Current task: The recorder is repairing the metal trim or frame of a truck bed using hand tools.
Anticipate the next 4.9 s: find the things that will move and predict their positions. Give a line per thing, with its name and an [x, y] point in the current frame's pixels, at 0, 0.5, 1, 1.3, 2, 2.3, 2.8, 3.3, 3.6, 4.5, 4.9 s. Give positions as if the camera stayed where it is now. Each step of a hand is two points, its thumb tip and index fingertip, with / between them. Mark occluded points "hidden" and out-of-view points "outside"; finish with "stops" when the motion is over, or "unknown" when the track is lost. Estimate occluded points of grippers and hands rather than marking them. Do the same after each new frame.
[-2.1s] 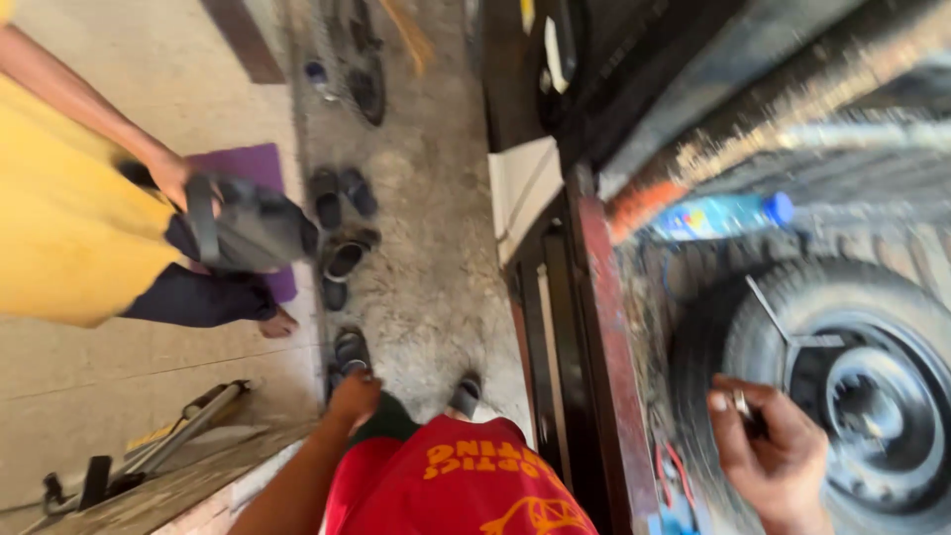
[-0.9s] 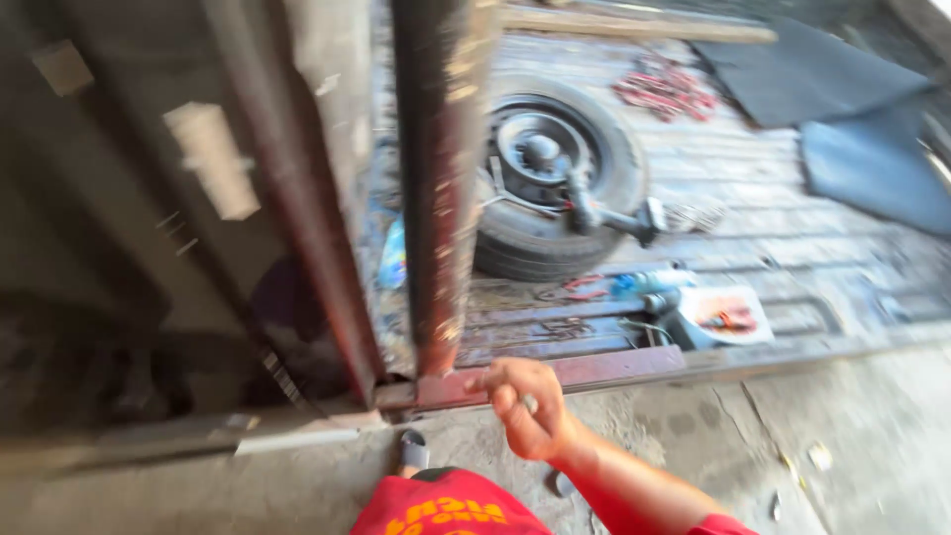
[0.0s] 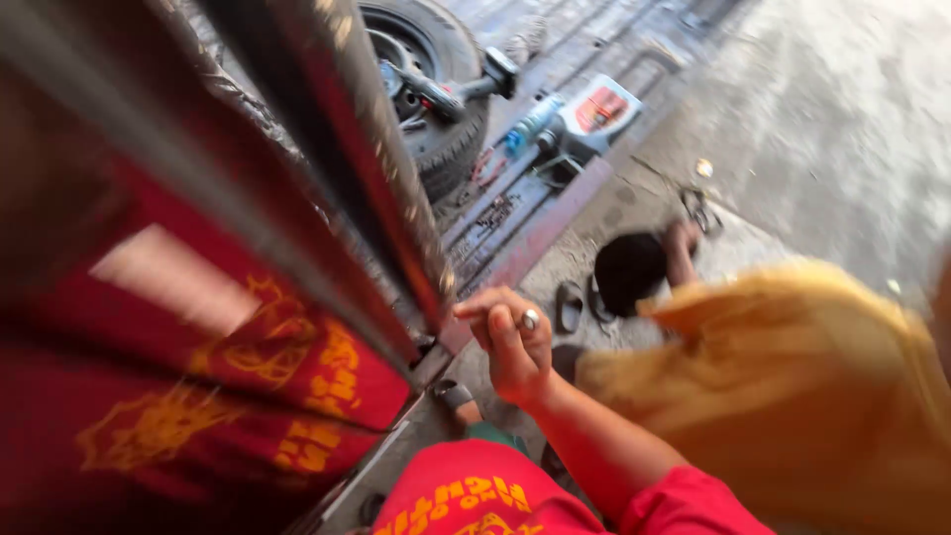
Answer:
small silver wrench: [529, 320] [607, 361] [619, 321] [633, 322] [601, 84] [575, 84] [549, 293] [593, 224] [594, 87] [534, 74] [544, 78]
right hand: [499, 310]/[463, 312] [593, 357]/[569, 363] [605, 318]/[583, 324] [619, 319]/[600, 323] [585, 67]/[572, 89] [551, 84]/[545, 95] [539, 300]/[536, 305] [579, 230]/[575, 230] [581, 95]/[582, 81] [541, 87]/[530, 68] [558, 92]/[549, 70]

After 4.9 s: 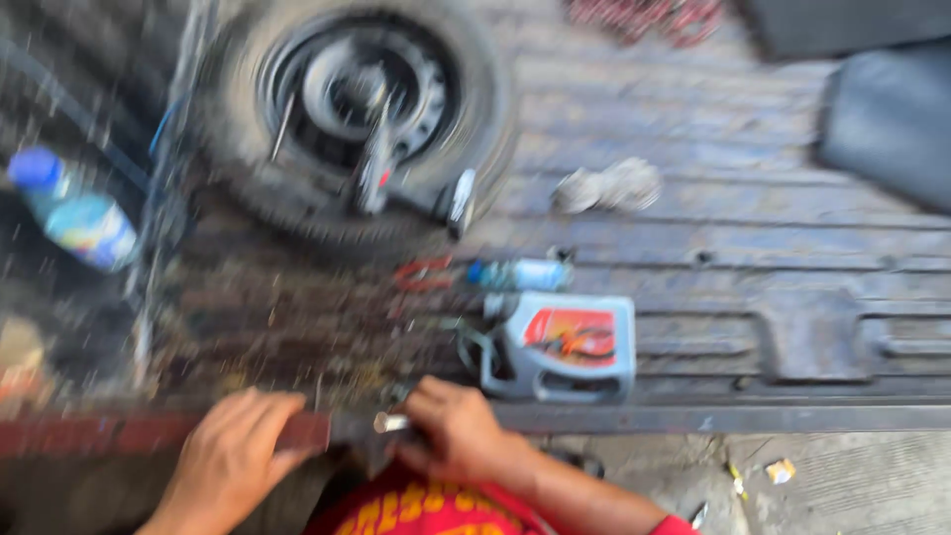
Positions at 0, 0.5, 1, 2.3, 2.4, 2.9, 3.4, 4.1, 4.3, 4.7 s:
small silver wrench: [392, 424] [400, 421] [401, 358] outside outside outside [140, 504] outside outside outside
left hand: [304, 450]/[296, 399] [315, 467]/[315, 406] [184, 507]/[203, 478] outside outside outside outside outside outside outside
right hand: [402, 448]/[403, 417] [390, 463]/[395, 427] [393, 371]/[391, 358] outside outside outside [139, 505]/[126, 491] outside outside outside

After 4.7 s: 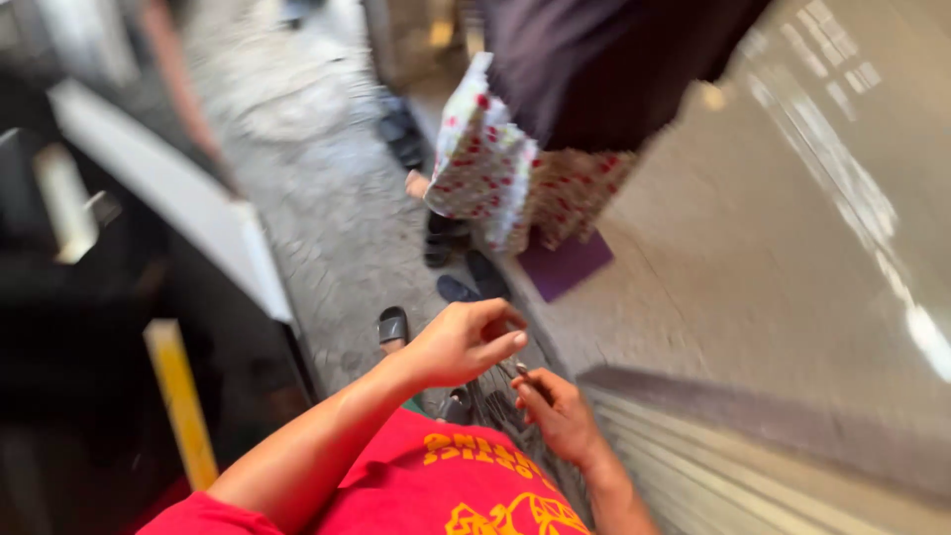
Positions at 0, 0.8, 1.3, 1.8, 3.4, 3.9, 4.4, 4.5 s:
small silver wrench: [526, 376] [497, 346] [560, 363] [630, 344] hidden hidden hidden [683, 154]
left hand: [520, 341]/[519, 331] [560, 412]/[585, 438] [611, 297]/[635, 314] [622, 203]/[635, 205] [579, 62]/[565, 25] [578, 55]/[564, 31] [584, 42]/outside [595, 59]/[614, 12]
right hand: [520, 390]/[515, 395] [484, 349]/[501, 338] [545, 372]/[558, 347] [616, 341]/[624, 333] unknown

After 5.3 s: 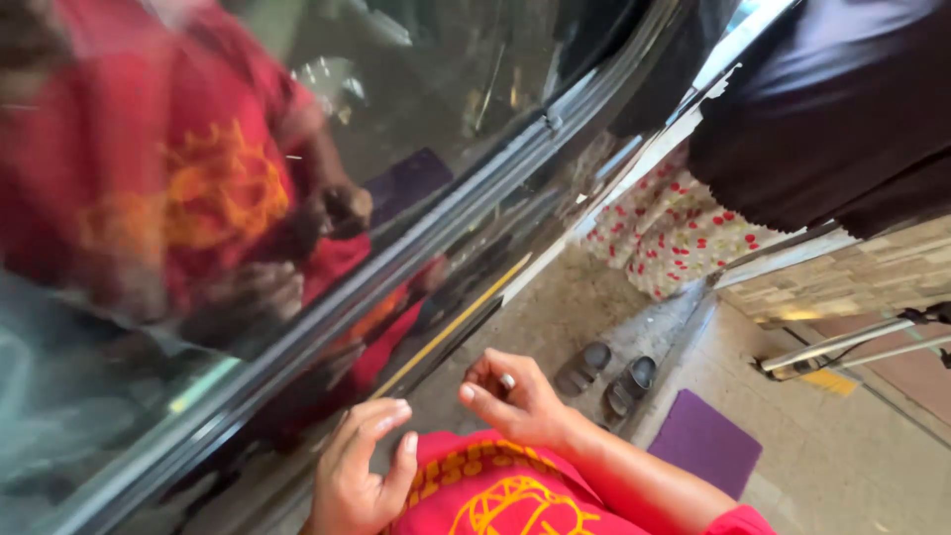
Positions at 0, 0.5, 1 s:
small silver wrench: [505, 382] [555, 362] [578, 353]
left hand: [407, 437]/[398, 415] [473, 401]/[470, 380] [536, 419]/[543, 392]
right hand: [463, 393]/[472, 395] [518, 369]/[523, 370] [583, 378]/[577, 348]

